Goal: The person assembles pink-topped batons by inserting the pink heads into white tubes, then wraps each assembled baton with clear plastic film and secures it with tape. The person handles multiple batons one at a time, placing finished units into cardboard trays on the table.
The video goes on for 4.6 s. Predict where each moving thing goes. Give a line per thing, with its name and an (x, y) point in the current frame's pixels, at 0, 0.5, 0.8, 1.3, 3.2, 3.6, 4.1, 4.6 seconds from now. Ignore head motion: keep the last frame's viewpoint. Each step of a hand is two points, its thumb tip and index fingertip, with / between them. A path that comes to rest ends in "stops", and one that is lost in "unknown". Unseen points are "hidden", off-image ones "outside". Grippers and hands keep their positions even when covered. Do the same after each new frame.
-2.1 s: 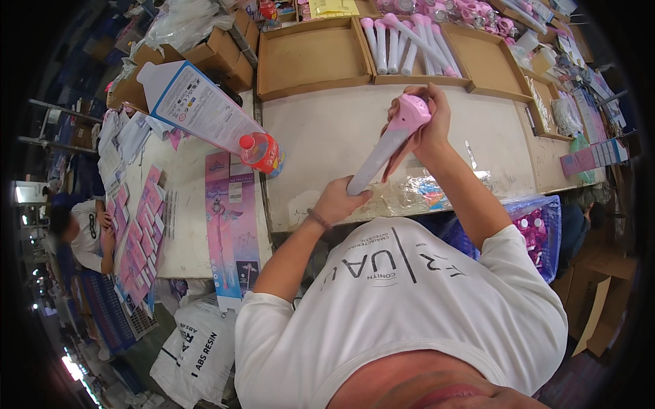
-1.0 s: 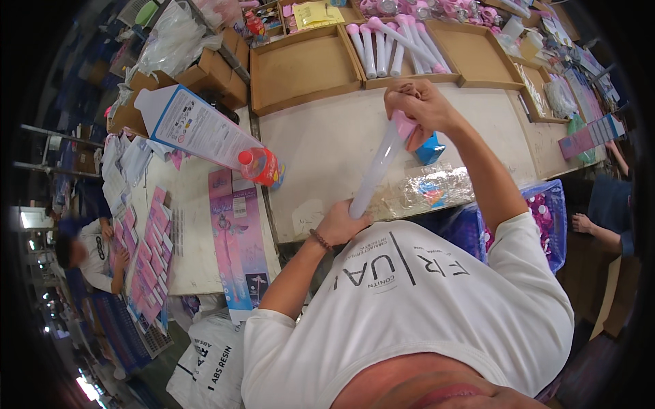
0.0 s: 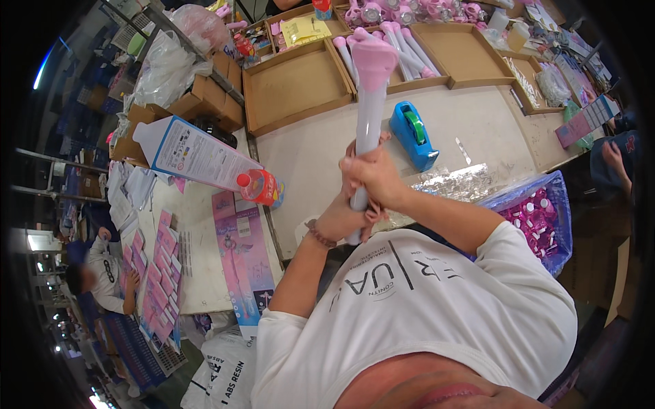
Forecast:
white baton with pink head: (368, 128) (311, 189) (279, 204) (312, 191) hidden hidden hidden hidden
salmon-pink wiping cloth: (374, 210) (350, 193) (411, 228) (417, 199) (395, 225) (386, 228) (355, 249) (347, 261)
left hand: (379, 217)/(376, 211) (341, 198)/(351, 166) (252, 210)/(272, 178) (354, 183)/(357, 169) (344, 271)/(335, 271) (304, 278)/(300, 276) (298, 266)/(296, 259) (300, 277)/(298, 269)
right hand: (340, 160)/(350, 170) (342, 214)/(345, 199) (372, 202)/(374, 205) (400, 180)/(403, 184) (371, 223)/(369, 226) (361, 221)/(362, 222) (348, 250)/(352, 253) (344, 267)/(350, 264)

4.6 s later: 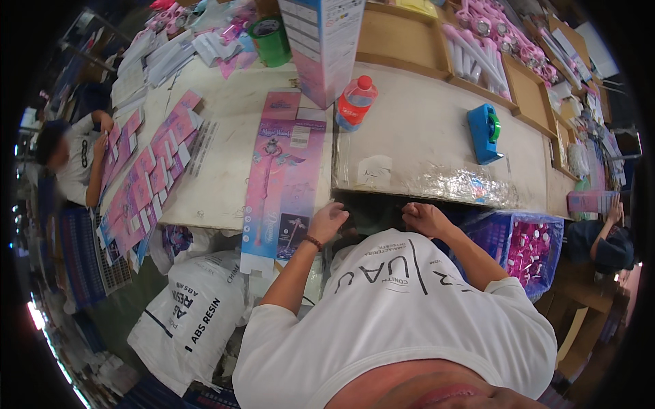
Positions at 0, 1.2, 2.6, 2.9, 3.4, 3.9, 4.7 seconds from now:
salmon-pink wiping cloth: (409, 212) (463, 200) (466, 198) (468, 196) (463, 197) stops
left hand: (345, 213)/(340, 205) (322, 222)/(298, 198) (305, 221)/(277, 187) (305, 221)/(276, 187) stops
right hand: (406, 216)/(409, 215) (449, 175)/(452, 187) (454, 174)/(457, 182) (457, 174)/(458, 179) (453, 174)/(453, 178) stops

